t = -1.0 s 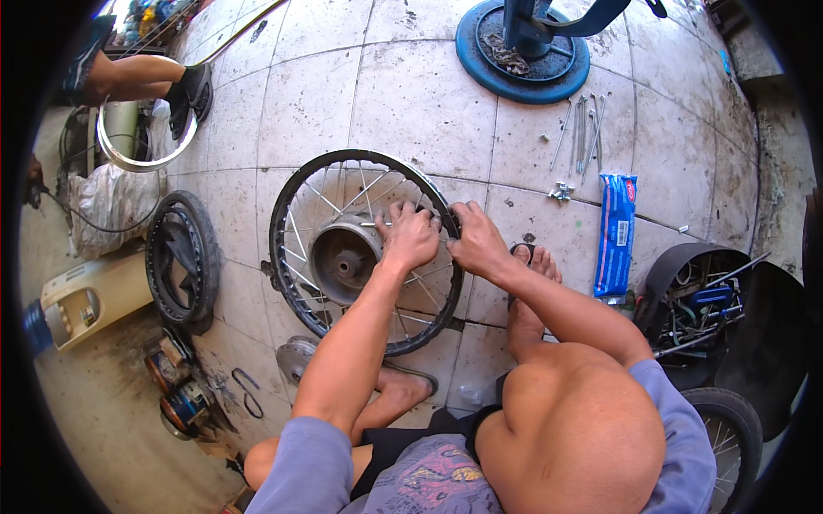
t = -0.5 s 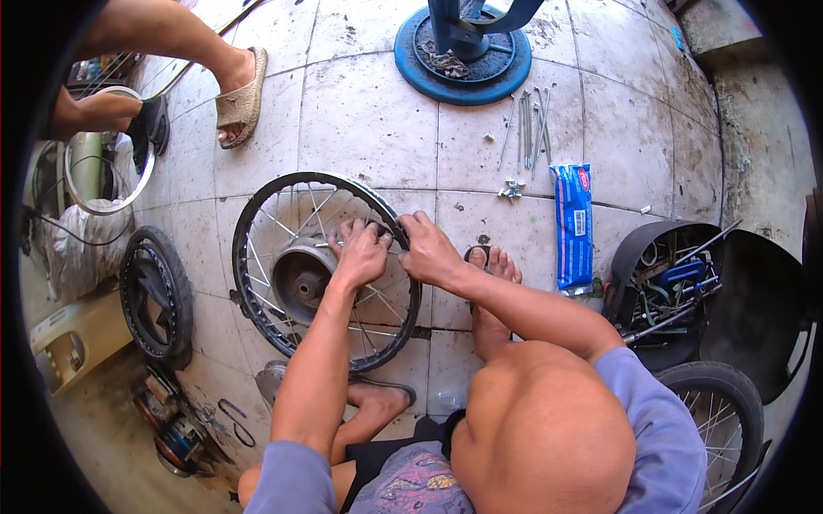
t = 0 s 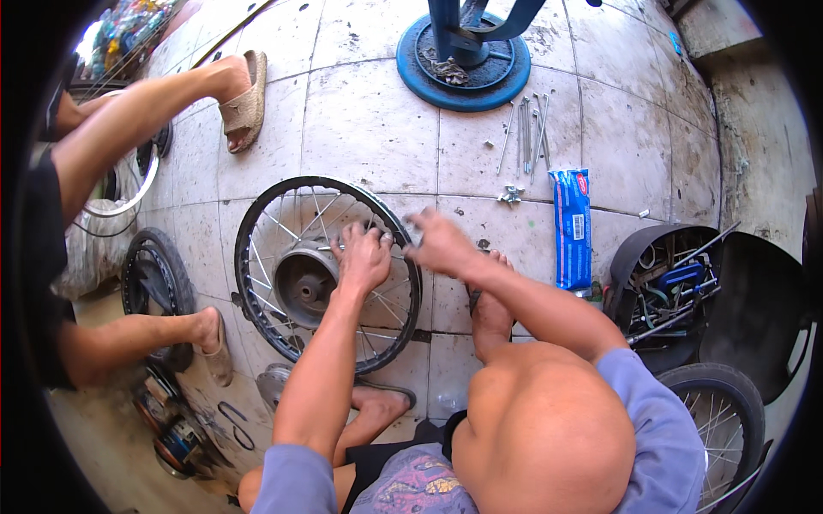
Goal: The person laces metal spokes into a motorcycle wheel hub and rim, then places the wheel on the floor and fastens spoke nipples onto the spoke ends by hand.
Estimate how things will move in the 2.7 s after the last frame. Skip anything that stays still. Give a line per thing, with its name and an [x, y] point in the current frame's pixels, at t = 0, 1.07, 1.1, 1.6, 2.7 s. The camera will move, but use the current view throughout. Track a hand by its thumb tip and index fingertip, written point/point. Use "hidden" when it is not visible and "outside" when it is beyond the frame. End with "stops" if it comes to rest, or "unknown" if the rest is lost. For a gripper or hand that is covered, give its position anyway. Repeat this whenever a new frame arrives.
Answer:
black-rimmed spoked motorcycle wheel with metal hub: [324, 278] [332, 268] [332, 268] [278, 300] [305, 415]
bunch of metal spokes: [530, 134] [565, 110] [569, 111] [542, 161] [352, 423]
left hand: [385, 239]/[377, 233] [283, 338]/[295, 338] [281, 339]/[293, 341] [235, 376]/[234, 375] [239, 435]/[228, 415]
right hand: [418, 235]/[422, 207] [567, 98]/[562, 99] [569, 99]/[562, 98] [544, 121]/[541, 121] [303, 342]/[318, 347]

